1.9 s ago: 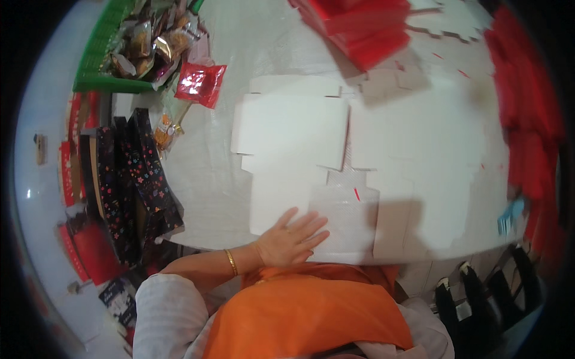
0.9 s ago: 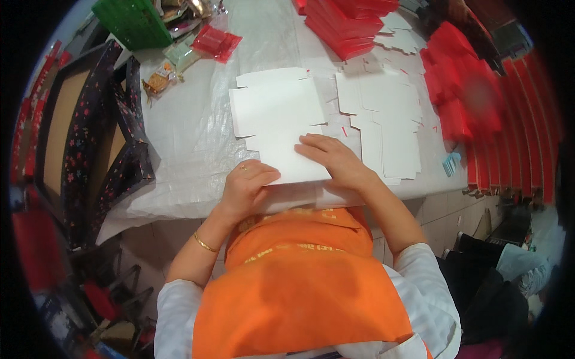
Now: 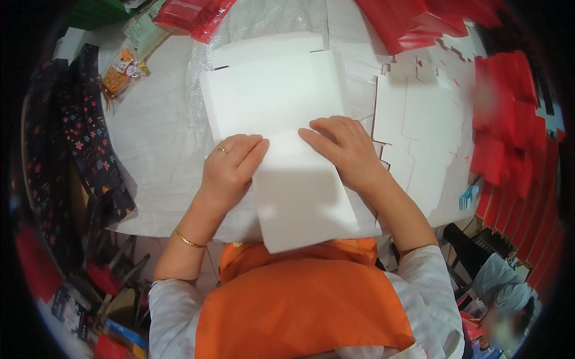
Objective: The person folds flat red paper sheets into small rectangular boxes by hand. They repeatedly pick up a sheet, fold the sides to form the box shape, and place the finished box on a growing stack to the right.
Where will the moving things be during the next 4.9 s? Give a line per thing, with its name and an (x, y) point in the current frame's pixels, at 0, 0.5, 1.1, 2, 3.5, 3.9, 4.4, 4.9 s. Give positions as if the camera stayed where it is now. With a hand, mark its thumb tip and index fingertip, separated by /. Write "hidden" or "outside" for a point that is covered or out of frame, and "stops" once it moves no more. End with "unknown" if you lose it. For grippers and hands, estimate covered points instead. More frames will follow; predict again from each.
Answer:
red and white paper box sheet: (286, 139) (283, 92) (282, 139) (274, 98) (272, 115) (272, 115) (274, 117) (268, 106)
left hand: (254, 156)/(265, 141) (262, 134)/(256, 127) (260, 195)/(268, 180) (261, 152)/(258, 138) (263, 189)/(260, 164) (266, 187)/(268, 176) (267, 192)/(278, 191) (274, 201)/(274, 204)
right hand: (323, 148)/(307, 134) (312, 125)/(314, 115) (321, 180)/(305, 170) (323, 141)/(336, 108) (311, 189)/(314, 175) (312, 187)/(311, 183) (323, 195)/(313, 195) (305, 185)/(312, 176)

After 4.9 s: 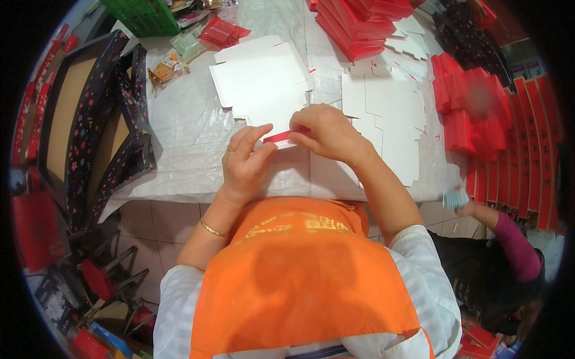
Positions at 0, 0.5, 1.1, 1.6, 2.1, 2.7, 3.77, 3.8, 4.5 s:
red and white paper box sheet: (270, 101) (278, 116) (290, 154) (299, 172) (298, 175) (309, 182) (304, 186) stops
left hand: (272, 150)/(272, 147) (274, 164)/(263, 141) (299, 205)/(313, 190) (286, 171)/(285, 155) (286, 170)/(281, 153) (298, 177)/(294, 165) (293, 182)/(288, 170) stops
right hand: (294, 136)/(299, 131) (322, 107)/(321, 100) (303, 121)/(305, 106) (297, 131)/(299, 125) (301, 133)/(302, 132) (319, 158)/(317, 152) (317, 166)/(320, 164) (317, 166)/(320, 165) (312, 166)/(315, 165)

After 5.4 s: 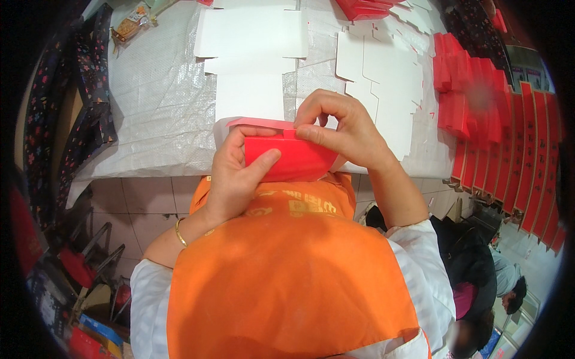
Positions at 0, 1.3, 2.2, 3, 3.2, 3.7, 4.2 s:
red and white paper box sheet: (290, 155) (287, 154) (289, 157) (301, 136) (296, 105) (302, 132) (305, 152)
left hand: (275, 152)/(272, 135) (256, 136)/(267, 124) (259, 136)/(265, 119) (287, 98)/(280, 72) (228, 86)/(203, 49) (260, 116)/(255, 80) (253, 101)/(266, 111)
right hand: (299, 133)/(305, 132) (310, 140)/(298, 134) (310, 158)/(292, 144) (322, 122)/(302, 69) (335, 101)/(337, 49) (354, 116)/(347, 77) (363, 119)/(344, 123)

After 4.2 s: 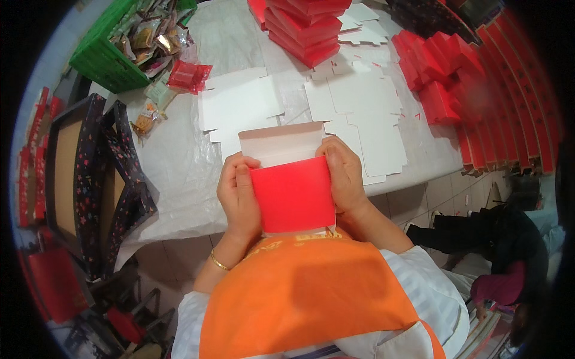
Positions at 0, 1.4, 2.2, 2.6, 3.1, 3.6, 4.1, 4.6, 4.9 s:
red and white paper box sheet: (291, 190) (291, 202) (296, 198) (301, 152) (236, 142) (254, 184) (210, 196) (212, 182) (245, 184)
red snack packet: (189, 76) (189, 76) (189, 76) (189, 76) (189, 76) (189, 76) (188, 76) (177, 75) (194, 124)
left hand: (242, 165)/(255, 168) (255, 164)/(264, 161) (269, 174)/(280, 173) (234, 150)/(235, 132) (216, 164)/(210, 150) (230, 180)/(213, 160) (188, 206)/(178, 195) (193, 189)/(182, 175) (223, 183)/(202, 158)
right hand: (328, 150)/(318, 159) (325, 158)/(310, 156) (325, 177)/(312, 167) (336, 128)/(326, 119) (270, 158)/(281, 130) (271, 157)/(276, 124) (196, 83)/(203, 66) (187, 82)/(188, 57) (230, 127)/(201, 103)

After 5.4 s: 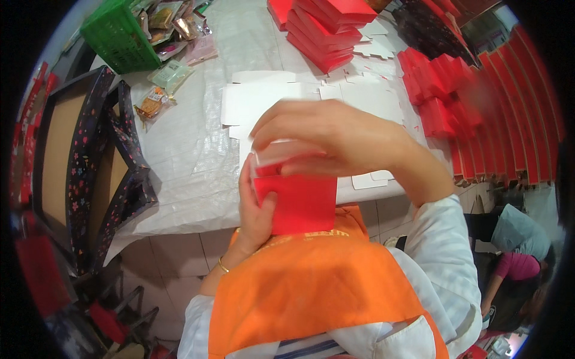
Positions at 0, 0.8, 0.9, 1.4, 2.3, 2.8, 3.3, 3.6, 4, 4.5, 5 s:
red and white paper box sheet: (296, 199) (326, 201) (326, 201) (339, 195) (347, 202) (326, 206) (312, 212) (315, 210) stops
red snack packet: (274, 169) (331, 173) (336, 173) (353, 175) (365, 186) hidden hidden hidden hidden hidden hidden
left hand: (276, 192)/(251, 156) (307, 193)/(299, 161) (305, 190)/(298, 160) (313, 174)/(320, 175) (331, 176)/(321, 183) (307, 183)/(306, 175) (287, 187)/(298, 181) (292, 190)/(303, 184) (293, 187)/(307, 184) (303, 188)/(312, 182) (305, 191)/(301, 176)
right hand: (295, 158)/(278, 142) (356, 174)/(345, 169) (354, 175)/(343, 167) (368, 169)/(356, 162) (379, 176)/(373, 175) (362, 188)/(347, 178) (347, 191)/(335, 182) (350, 200)/(337, 189) (353, 201)/(339, 191) (348, 199)/(337, 186) (337, 197)/(339, 185)

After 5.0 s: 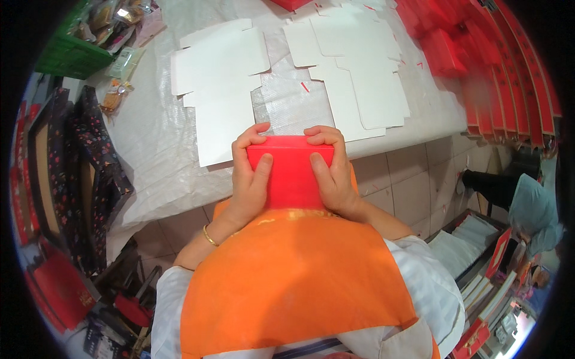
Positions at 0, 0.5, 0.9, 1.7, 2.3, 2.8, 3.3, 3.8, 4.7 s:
red and white paper box sheet: (289, 172) (285, 165) (298, 167) (295, 172) (278, 124) (494, 71) outside outside outside
left hand: (268, 154)/(262, 136) (266, 152)/(256, 127) (262, 153)/(258, 130) (260, 154)/(269, 146) (247, 102)/(244, 88) (250, 119)/(251, 101) (247, 130)/(248, 117) (199, 141)/(188, 126) (208, 138)/(209, 112)
right hand: (311, 156)/(312, 140) (304, 141)/(303, 127) (328, 145)/(323, 131) (324, 145)/(316, 135) (300, 123)/(309, 98) (475, 80)/(471, 72) outside outside (260, 107)/(238, 92)

